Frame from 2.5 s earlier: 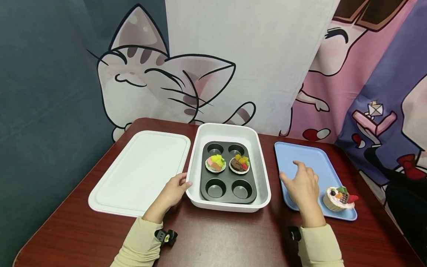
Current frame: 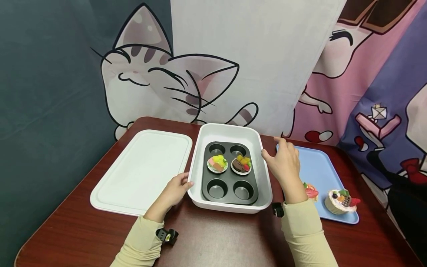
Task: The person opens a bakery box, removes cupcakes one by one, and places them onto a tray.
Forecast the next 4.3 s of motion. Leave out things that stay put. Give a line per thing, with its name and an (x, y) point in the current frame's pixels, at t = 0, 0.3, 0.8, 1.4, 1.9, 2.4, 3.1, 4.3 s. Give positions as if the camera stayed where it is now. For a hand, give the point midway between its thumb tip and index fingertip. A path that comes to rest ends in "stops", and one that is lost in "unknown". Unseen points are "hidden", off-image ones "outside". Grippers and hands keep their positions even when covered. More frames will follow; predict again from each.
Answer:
chocolate cupcake with fruit topping: (242, 165) (242, 165) (242, 165) (242, 165) (242, 165) (240, 167) (240, 166) (242, 153)
right hand: (270, 144) (268, 141) (262, 137) (251, 135) (237, 147) (234, 165) (236, 167) (240, 155)

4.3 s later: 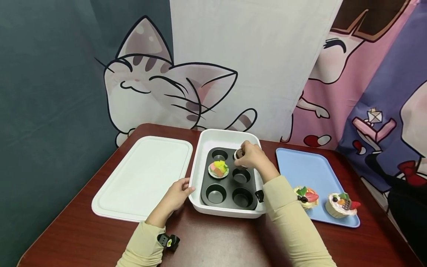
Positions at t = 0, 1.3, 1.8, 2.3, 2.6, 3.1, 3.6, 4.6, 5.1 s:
chocolate cupcake with fruit topping: (242, 156) (265, 159) (273, 160) (279, 163) (284, 164) (290, 167) (297, 169) (312, 174) (319, 175)
right hand: (240, 159) (261, 157) (271, 157) (277, 158) (281, 160) (288, 162) (295, 164) (312, 170) (319, 172)

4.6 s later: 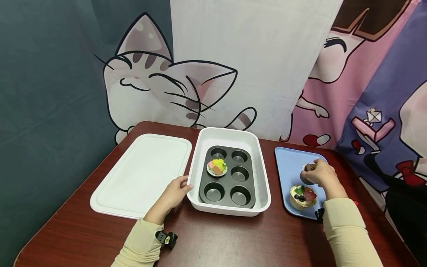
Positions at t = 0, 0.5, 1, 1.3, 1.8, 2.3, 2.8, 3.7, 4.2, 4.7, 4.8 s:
chocolate cupcake with fruit topping: (310, 173) (317, 174) (322, 177) (324, 178) (326, 180) stops
right hand: (310, 170) (317, 171) (322, 173) (324, 177) (325, 180) (329, 175) (321, 162) (310, 155) (302, 154) (294, 152) (293, 152)

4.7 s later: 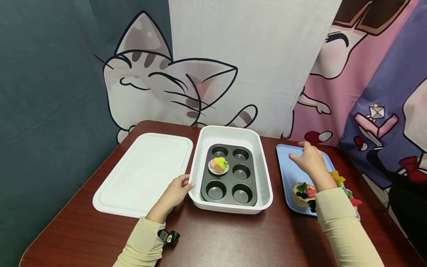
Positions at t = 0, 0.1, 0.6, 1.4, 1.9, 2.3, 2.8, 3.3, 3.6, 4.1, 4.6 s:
right hand: (296, 150) (295, 149) (291, 149) (288, 149) (285, 149) (281, 148) (275, 148) (271, 147) (268, 146) (266, 146) (262, 144)

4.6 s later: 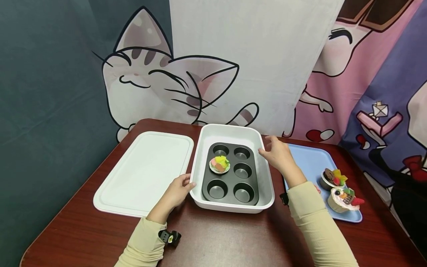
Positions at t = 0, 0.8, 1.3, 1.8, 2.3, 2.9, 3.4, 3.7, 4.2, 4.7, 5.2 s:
right hand: (264, 143) (259, 142) (255, 142) (251, 142) (248, 142) (244, 142) (238, 143) (234, 144) (225, 148) (213, 161) (212, 166)

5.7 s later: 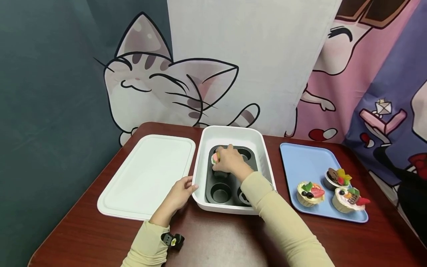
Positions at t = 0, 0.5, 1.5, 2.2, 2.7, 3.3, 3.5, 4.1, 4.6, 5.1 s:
cupcake with pink and yellow topping: (220, 159) (225, 160) (236, 158) (244, 156) (249, 157) (256, 156) (258, 156) (266, 157) (269, 158) (274, 158)
right hand: (215, 161) (220, 160) (232, 157) (241, 154) (247, 155) (252, 156) (255, 155) (262, 156) (266, 156) (272, 156)

